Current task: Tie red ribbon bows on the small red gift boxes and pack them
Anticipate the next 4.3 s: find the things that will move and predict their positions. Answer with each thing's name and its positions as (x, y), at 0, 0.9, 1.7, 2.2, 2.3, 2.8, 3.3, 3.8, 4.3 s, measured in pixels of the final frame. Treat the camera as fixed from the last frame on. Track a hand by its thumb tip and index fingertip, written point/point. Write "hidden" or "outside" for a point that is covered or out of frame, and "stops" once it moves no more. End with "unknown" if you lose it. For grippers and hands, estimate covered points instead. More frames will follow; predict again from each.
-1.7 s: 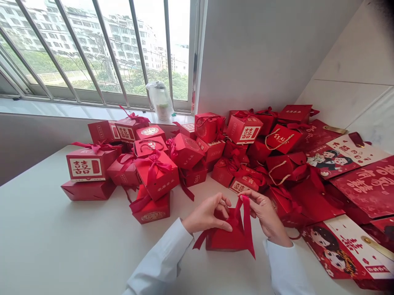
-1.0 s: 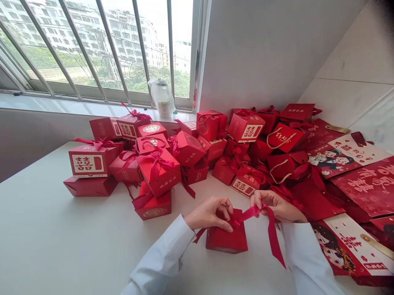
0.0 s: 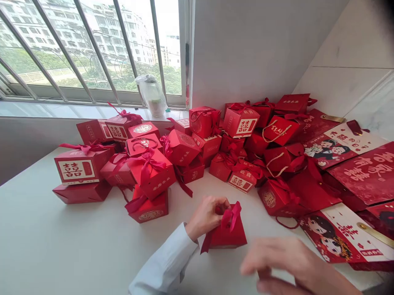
left hand: (229, 217)/(229, 219) (232, 215)/(229, 216) (233, 215)/(229, 216) (235, 212)/(231, 214) (236, 213)/(231, 212) (233, 210)/(234, 209) (228, 206)/(229, 208) (219, 215)/(230, 206) (229, 219)/(230, 205)

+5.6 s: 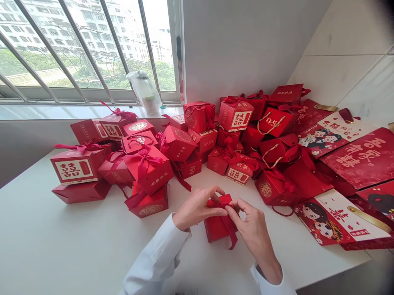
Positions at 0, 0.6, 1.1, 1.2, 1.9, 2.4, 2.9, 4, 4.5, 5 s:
left hand: (228, 208)/(226, 199) (225, 200)/(226, 197) (222, 196)/(225, 197) (222, 196)/(226, 197) (224, 207)/(223, 198) (221, 205)/(223, 196) (214, 201)/(215, 194) (211, 212)/(206, 205) (206, 230)/(203, 230) (212, 241)/(202, 241)
right hand: (228, 205)/(228, 212) (226, 208)/(227, 212) (228, 209)/(228, 214) (228, 209)/(228, 213) (228, 210)/(227, 213) (232, 205)/(230, 214) (234, 210)/(238, 223) (239, 208)/(240, 221) (239, 207)/(240, 221) (238, 201)/(237, 214)

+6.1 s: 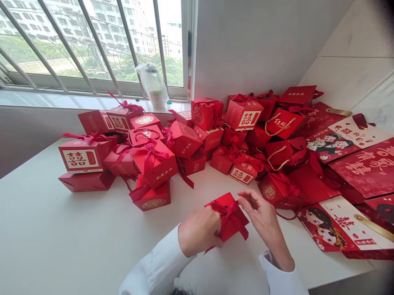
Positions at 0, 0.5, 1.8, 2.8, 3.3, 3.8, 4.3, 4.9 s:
red satin ribbon: (228, 212) (228, 210) (234, 208) (236, 207) (234, 206) (236, 206) (233, 210) (232, 206)
left hand: (217, 244)/(209, 241) (214, 239)/(211, 235) (223, 210)/(226, 213) (225, 205)/(227, 214) (228, 212)/(228, 219) (231, 207)/(234, 211) (223, 210)/(230, 214) (227, 209)/(229, 207)
right hand: (238, 198)/(237, 197) (235, 199)/(238, 189) (242, 204)/(242, 194) (244, 206)/(236, 191) (242, 213)/(237, 193) (239, 206)/(237, 189) (240, 201)/(235, 188) (239, 201)/(235, 191)

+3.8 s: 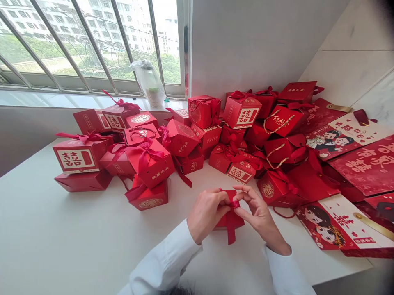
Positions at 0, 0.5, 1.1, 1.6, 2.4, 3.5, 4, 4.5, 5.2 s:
small red gift box: (228, 213) (229, 213) (230, 212) (225, 212) (223, 207) (221, 205) (222, 206) (223, 207) (223, 210)
red satin ribbon: (233, 206) (229, 210) (229, 206) (226, 205) (228, 199) (225, 198) (226, 196) (226, 198) (225, 200)
left hand: (227, 207)/(231, 211) (220, 210)/(227, 213) (223, 208)/(226, 206) (226, 194)/(219, 190) (228, 202)/(223, 188) (219, 184)/(213, 177) (230, 195)/(227, 191) (221, 191)/(222, 193) (217, 194)/(221, 194)
right hand: (236, 206)/(234, 189) (237, 201)/(232, 187) (236, 201)/(232, 191) (234, 201)/(233, 192) (234, 192)/(238, 188) (235, 199)/(238, 192) (233, 198)/(237, 189) stops

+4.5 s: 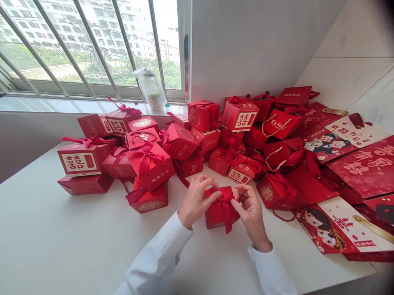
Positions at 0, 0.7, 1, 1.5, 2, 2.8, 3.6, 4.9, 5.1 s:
small red gift box: (222, 210) (222, 212) (222, 211) (224, 208) (223, 207) (226, 203) stops
left hand: (220, 194)/(221, 195) (216, 196)/(220, 196) (209, 201)/(214, 199) (211, 202)/(213, 209) (209, 203)/(214, 206) (221, 195)/(221, 202) (221, 199)/(222, 206) (220, 198)/(222, 202) (220, 198)/(222, 202)
right hand: (232, 198)/(236, 189) (232, 198)/(236, 189) (233, 195)/(236, 188) (232, 196)/(234, 192) (232, 196)/(230, 194) (227, 200)/(225, 200) (230, 201)/(227, 204) (234, 192)/(233, 188) (235, 191)/(236, 189)

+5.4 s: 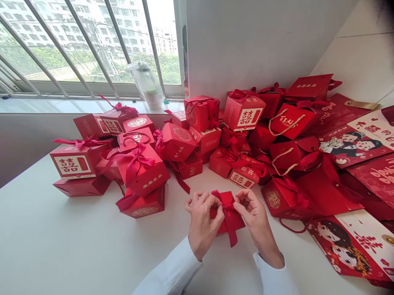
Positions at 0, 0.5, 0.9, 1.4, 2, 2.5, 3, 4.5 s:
left hand: (217, 206)/(220, 213) (217, 208)/(220, 213) (216, 208)/(220, 213) (216, 205)/(219, 209) (216, 201)/(218, 204) (222, 219)/(226, 216) (218, 212)/(227, 209) (220, 187)/(214, 193)
right hand: (234, 201)/(237, 199) (233, 198)/(236, 193) (234, 198)/(237, 194) (237, 200)/(237, 193) (234, 205)/(233, 195) (235, 201)/(235, 192) (234, 201)/(233, 194) (236, 195)/(241, 185)

